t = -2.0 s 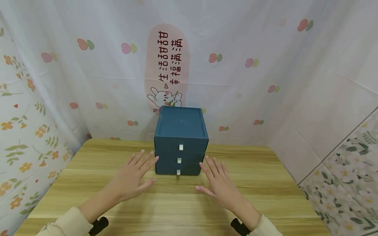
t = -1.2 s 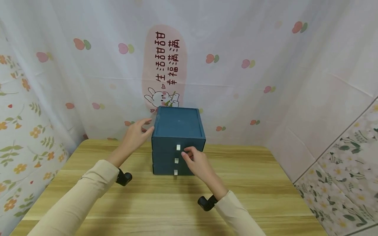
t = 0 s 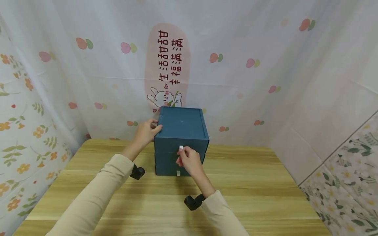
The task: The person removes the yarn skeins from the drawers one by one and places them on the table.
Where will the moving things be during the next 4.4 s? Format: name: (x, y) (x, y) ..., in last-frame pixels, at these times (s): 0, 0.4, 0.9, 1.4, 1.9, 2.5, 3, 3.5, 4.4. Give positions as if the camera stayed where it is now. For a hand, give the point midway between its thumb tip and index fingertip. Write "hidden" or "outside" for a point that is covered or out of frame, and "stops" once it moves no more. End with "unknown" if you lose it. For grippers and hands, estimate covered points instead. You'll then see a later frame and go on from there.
blue drawer with white tab: (181, 146) (181, 147) (181, 153) (181, 161) (182, 169) (181, 180) (182, 187) stops
right hand: (180, 152) (180, 154) (180, 160) (180, 170) (179, 179) (178, 191) (179, 198) (179, 198) (179, 204)

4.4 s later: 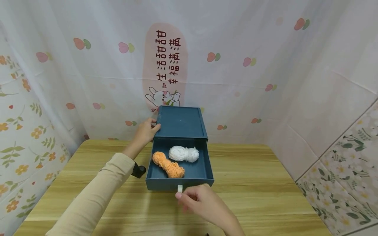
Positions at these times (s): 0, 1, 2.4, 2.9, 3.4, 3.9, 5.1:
orange yarn skein: (168, 165) (167, 164) (192, 149) (226, 154) (227, 177) (222, 187) (220, 188)
right hand: (179, 202) (169, 169) (198, 154) (232, 160) (232, 181) (226, 191) (229, 173)

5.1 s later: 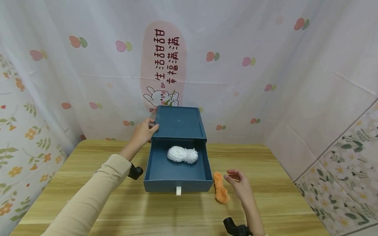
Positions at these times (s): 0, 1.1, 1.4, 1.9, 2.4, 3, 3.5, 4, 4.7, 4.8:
white yarn skein: (182, 155) (181, 154) (179, 156) (178, 156) (182, 153) (202, 151) (229, 162) (235, 183) (233, 187) (233, 187)
right hand: (228, 174) (182, 158) (182, 160) (182, 160) (187, 155) (209, 156) (236, 166) (240, 188) (236, 191) (237, 190)

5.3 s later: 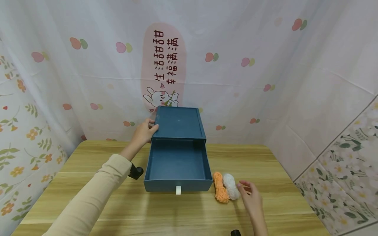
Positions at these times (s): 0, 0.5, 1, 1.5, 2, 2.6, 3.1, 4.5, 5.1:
blue drawer with white tab: (178, 184) (178, 184) (178, 184) (178, 182) (178, 173) (178, 157) (179, 146) stops
right hand: (241, 183) (216, 187) (181, 196) (179, 192) (180, 182) (181, 165) (179, 154) (179, 163) (178, 168)

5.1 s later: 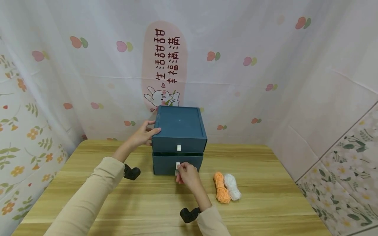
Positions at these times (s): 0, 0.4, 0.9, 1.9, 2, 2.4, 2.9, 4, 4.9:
blue drawer with white tab: (178, 162) (178, 169) (178, 181) (178, 199) stops
green yarn skein: hidden (178, 180) (178, 180) (178, 180) (178, 180) (178, 180) (178, 180) (177, 176) (232, 175)
right hand: (179, 168) (178, 177) (178, 189) (178, 209) (177, 210) (178, 213) (185, 187) (180, 181) (243, 178)

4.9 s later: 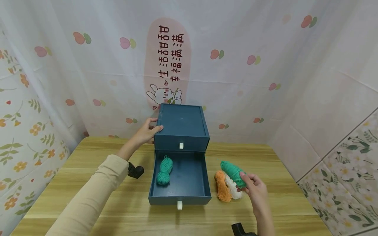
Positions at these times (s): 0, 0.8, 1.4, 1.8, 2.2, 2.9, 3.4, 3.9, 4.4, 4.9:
green yarn skein: (234, 174) (245, 187) (242, 184) stops
green yarn skein: (165, 171) (165, 171) (165, 171) (165, 171) (165, 171) (165, 171) (161, 172) (164, 178) (164, 177) (179, 169)
right hand: (245, 178) (255, 188) (252, 188) (255, 188) (260, 181) (189, 172) (161, 173) (164, 181) (167, 177) (183, 171)

